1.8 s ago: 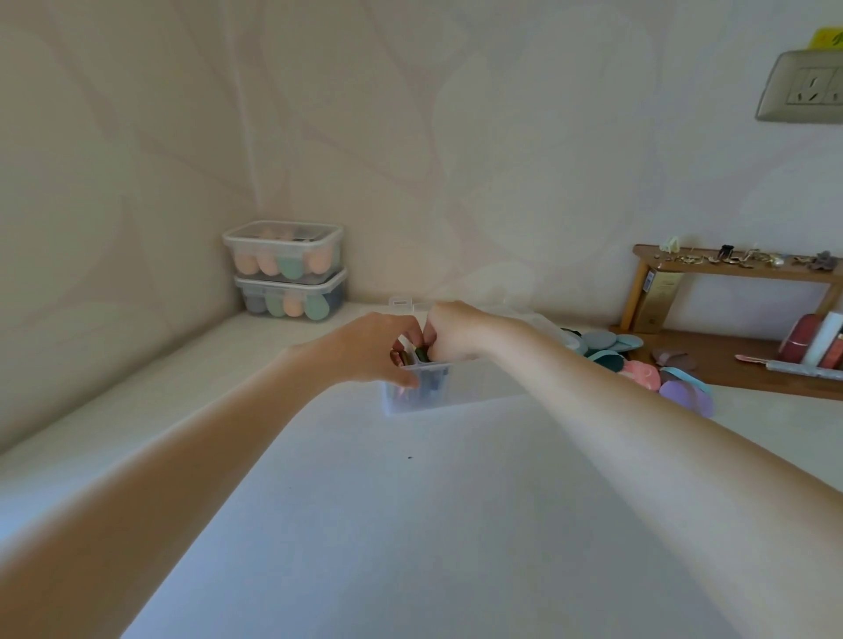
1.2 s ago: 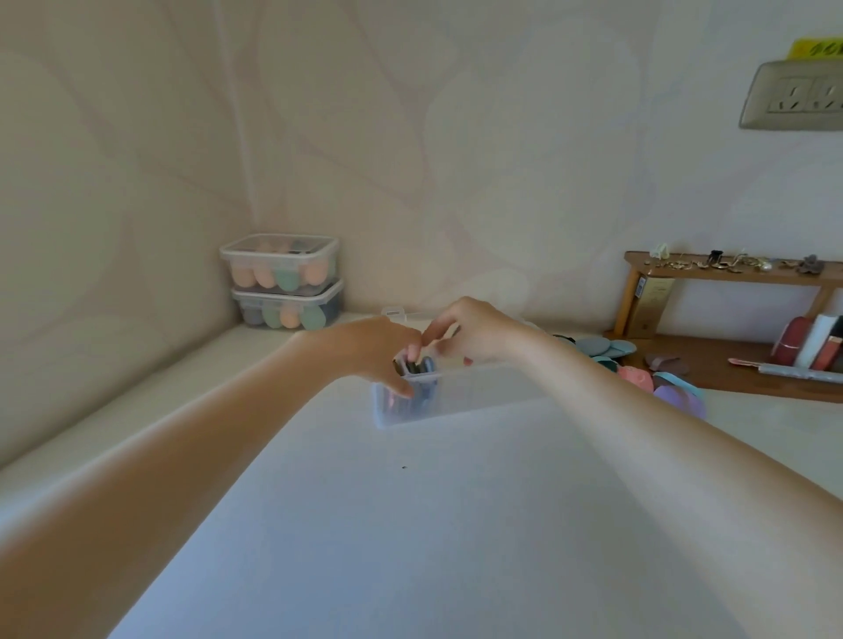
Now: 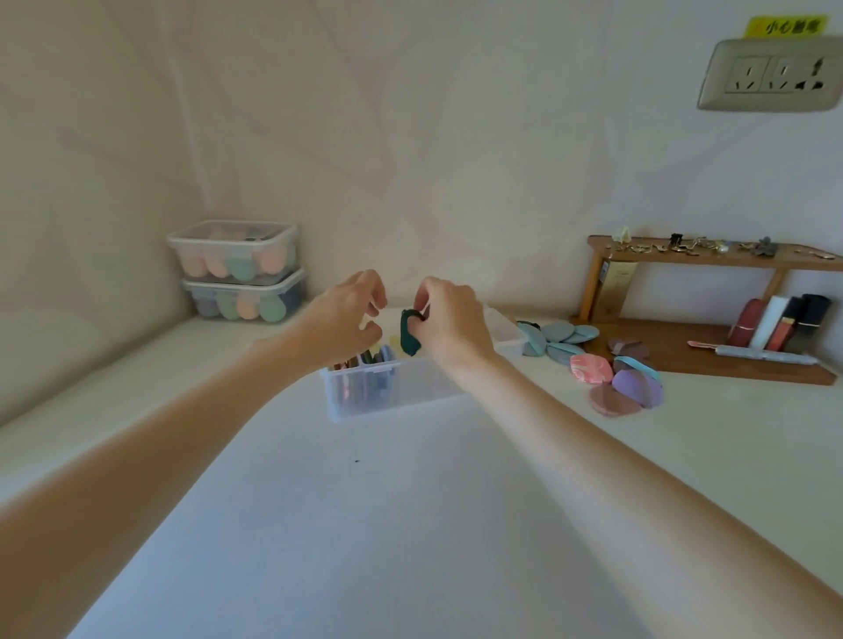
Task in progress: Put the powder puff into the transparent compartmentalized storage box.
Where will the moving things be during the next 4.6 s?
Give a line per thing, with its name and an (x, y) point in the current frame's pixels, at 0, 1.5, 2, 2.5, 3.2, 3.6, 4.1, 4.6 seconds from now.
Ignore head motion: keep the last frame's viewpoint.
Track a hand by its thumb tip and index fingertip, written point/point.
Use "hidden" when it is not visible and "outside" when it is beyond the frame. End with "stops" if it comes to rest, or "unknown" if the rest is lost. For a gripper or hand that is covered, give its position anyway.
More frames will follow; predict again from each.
dark teal powder puff: (410, 332) (372, 360) hidden hidden hidden hidden hidden hidden
dusty rose powder puff: (627, 348) (511, 274) (407, 343) (406, 355) (414, 352) (414, 352) hidden hidden
gray-blue round powder puff: (564, 353) (564, 353) (564, 353) (564, 353) (544, 314) (533, 292) (407, 317) (401, 362)
left hand: (374, 323)/(383, 300) (412, 369)/(406, 365) (411, 366)/(405, 352) (408, 371)/(406, 357) (410, 373)/(419, 345) (409, 373)/(426, 340) (409, 364)/(408, 347) (405, 372)/(405, 333)
right hand: (418, 313)/(417, 307) (516, 280)/(511, 262) (405, 345)/(407, 355) (406, 340)/(411, 354) (544, 363)/(545, 357) (543, 286)/(540, 268) (415, 323)/(419, 306) (411, 341)/(401, 355)

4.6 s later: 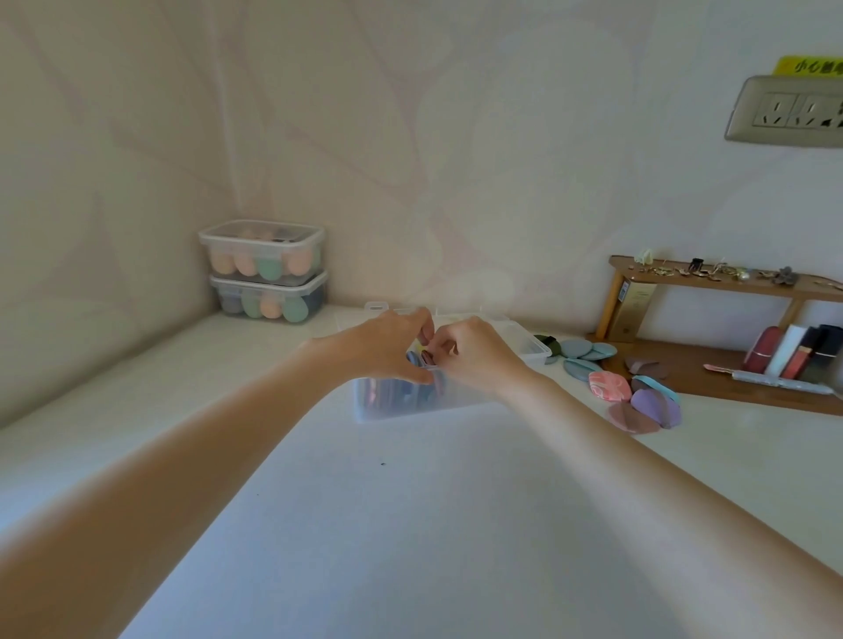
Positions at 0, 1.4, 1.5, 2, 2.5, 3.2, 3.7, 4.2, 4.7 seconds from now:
bright pink powder puff: (609, 386) (562, 314) (517, 308) (478, 337) (457, 386) stops
brownish pink teardrop powder puff: (631, 418) (631, 418) (631, 418) hidden hidden (640, 434) (479, 343) (469, 360) (471, 383)
left hand: (432, 379)/(431, 340) (434, 325)/(457, 326) (430, 330)/(452, 328) (422, 338)/(446, 326) (431, 349)/(465, 342) (446, 349)/(467, 356) (445, 346)/(461, 336) (446, 348)/(461, 330) (455, 344)/(477, 353)
right hand: (438, 349)/(427, 362) (575, 296)/(572, 305) (536, 290)/(527, 298) (491, 315)/(488, 320) (477, 336)/(480, 363) (623, 431)/(603, 426) (482, 328)/(478, 318) (463, 341)/(469, 350) (578, 333)/(568, 332)

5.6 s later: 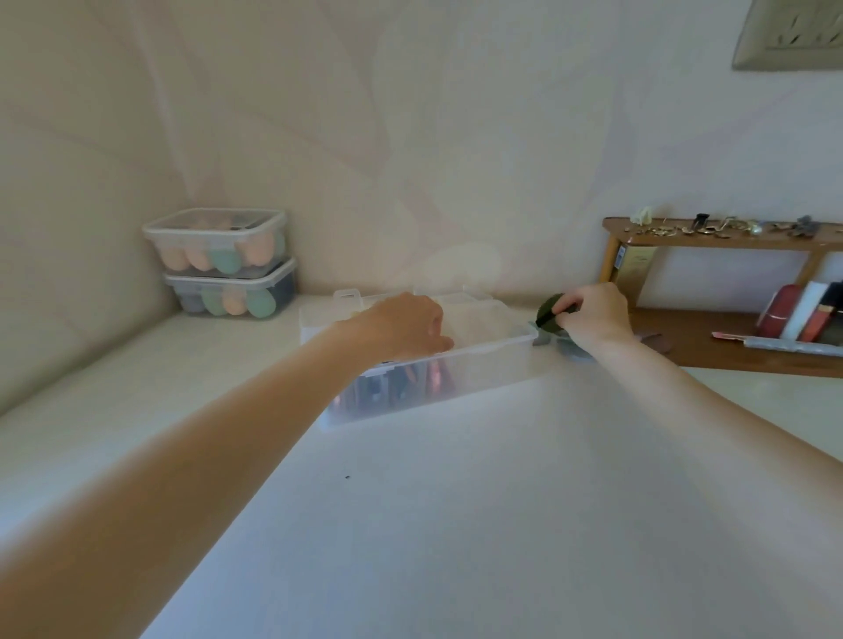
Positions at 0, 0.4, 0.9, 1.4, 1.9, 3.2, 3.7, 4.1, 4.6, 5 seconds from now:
dark olive green powder puff: (551, 314) (459, 299) (442, 321) (441, 334) (442, 348) stops
gray-blue round powder puff: (541, 339) (541, 339) (541, 339) (541, 339) (541, 339) (533, 268) (469, 328) (466, 358) (467, 361) (460, 362)
left hand: (448, 339)/(433, 339) (433, 334)/(438, 344) (447, 337)/(435, 313) (440, 334)/(439, 313) (439, 315)/(457, 326) (477, 371)/(448, 366) (451, 374)/(456, 334) (455, 371)/(453, 316) (456, 371)/(456, 322) (456, 377)/(466, 318)
right hand: (567, 309)/(555, 305) (469, 291)/(459, 268) (442, 317)/(436, 304) (446, 321)/(439, 320) (520, 283)/(525, 307) (553, 264)/(533, 257) (479, 314)/(472, 303) (477, 320)/(459, 326) (457, 317)/(459, 335) (452, 336)/(451, 334)

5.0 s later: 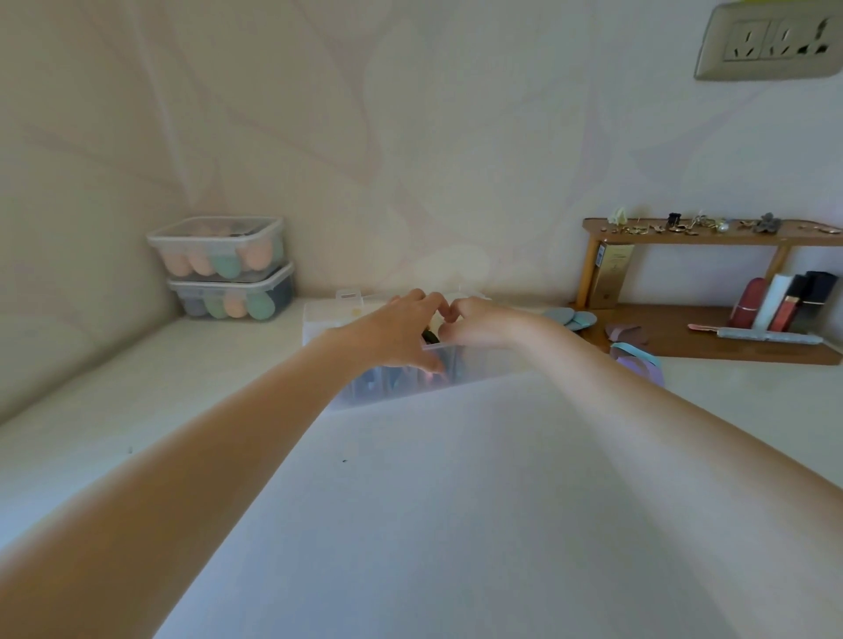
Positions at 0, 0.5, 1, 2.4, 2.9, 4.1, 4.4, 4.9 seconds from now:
gray-blue round powder puff: (563, 342) (563, 342) (552, 345) (457, 339) (461, 336) (454, 340) stops
left hand: (444, 369)/(453, 314) (449, 363)/(463, 319) (445, 356)/(475, 324) (446, 353)/(460, 313) (446, 353)/(458, 319) (451, 362)/(464, 316) (464, 363)/(474, 329) (463, 360)/(464, 334)
right hand: (440, 331)/(440, 329) (449, 332)/(454, 332) (550, 353)/(543, 356) (463, 319)/(455, 328) (478, 321)/(446, 329) (492, 310)/(464, 312) (558, 307)/(540, 299) (562, 329)/(547, 319)

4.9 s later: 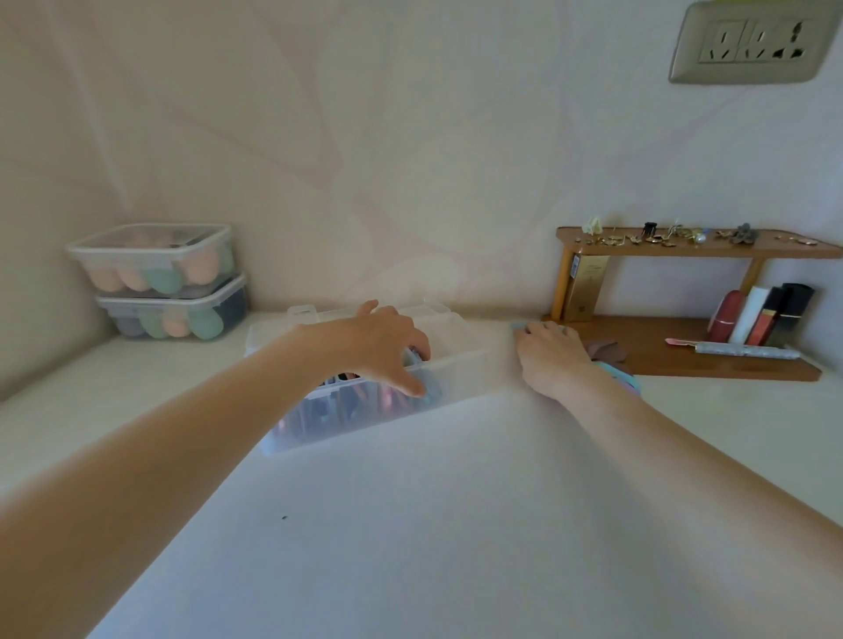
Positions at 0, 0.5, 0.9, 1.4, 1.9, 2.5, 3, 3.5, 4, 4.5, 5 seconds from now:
gray-blue round powder puff: (522, 327) (527, 329) (529, 320) (454, 288) (428, 330) (431, 326) (424, 392) (429, 387) (429, 381) (429, 381) hidden
gray-blue round powder puff: (556, 342) (556, 342) (556, 342) (556, 342) (556, 342) (556, 342) (556, 342) (556, 342) (541, 338) (522, 308) (458, 354)
left hand: (428, 386)/(430, 355) (419, 396)/(427, 357) (420, 403)/(424, 359) (423, 408)/(439, 364) (412, 395)/(433, 361) (409, 397)/(432, 362) (412, 394)/(431, 361) (413, 405)/(428, 342) (435, 375)/(452, 348) (436, 339)/(436, 344) (438, 337)/(428, 353)
right hand: (536, 346)/(520, 334) (540, 358)/(521, 343) (533, 331)/(534, 330) (449, 290)/(457, 277) (428, 323)/(438, 316) (431, 321)/(438, 312) (423, 347)/(435, 343) (436, 357)/(427, 368) (542, 340)/(530, 346) (528, 294)/(523, 290) (459, 343)/(462, 348)

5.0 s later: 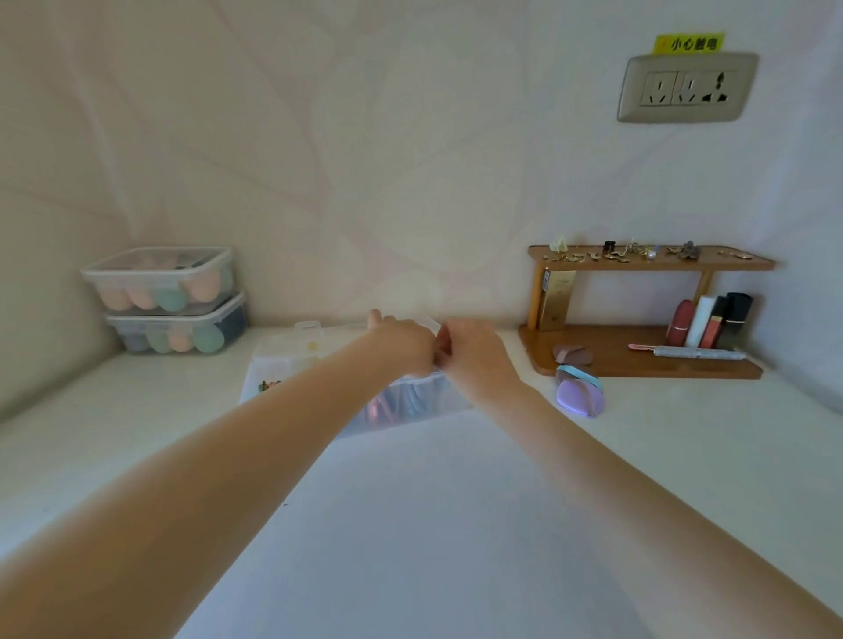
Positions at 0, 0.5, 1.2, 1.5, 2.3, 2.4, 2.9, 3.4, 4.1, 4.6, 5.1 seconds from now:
gray-blue round powder puff: (439, 360) (427, 377) (431, 379) (435, 391) hidden hidden hidden hidden hidden hidden hidden
purple powder puff: (578, 398) (578, 398) (578, 398) (578, 398) (578, 398) (578, 398) (546, 409) (545, 399) (450, 361) (456, 387) (460, 395)
left hand: (421, 346)/(412, 360) (425, 363)/(412, 347) (416, 338)/(447, 323) (435, 355)/(445, 358) (433, 357)/(445, 371) (434, 356)/(443, 371) (429, 355)/(443, 375) (433, 353)/(445, 375) (434, 352)/(452, 325) (434, 352)/(452, 365) (448, 356)/(452, 377)
right hand: (439, 350)/(442, 355) (439, 348)/(435, 349) (450, 348)/(435, 355) (480, 341)/(457, 345) (487, 332)/(472, 341) (488, 382)/(490, 389) (565, 392)/(547, 382) (555, 387)/(554, 378) (453, 345)/(459, 353) (460, 352)/(471, 380) (553, 373)/(547, 368)

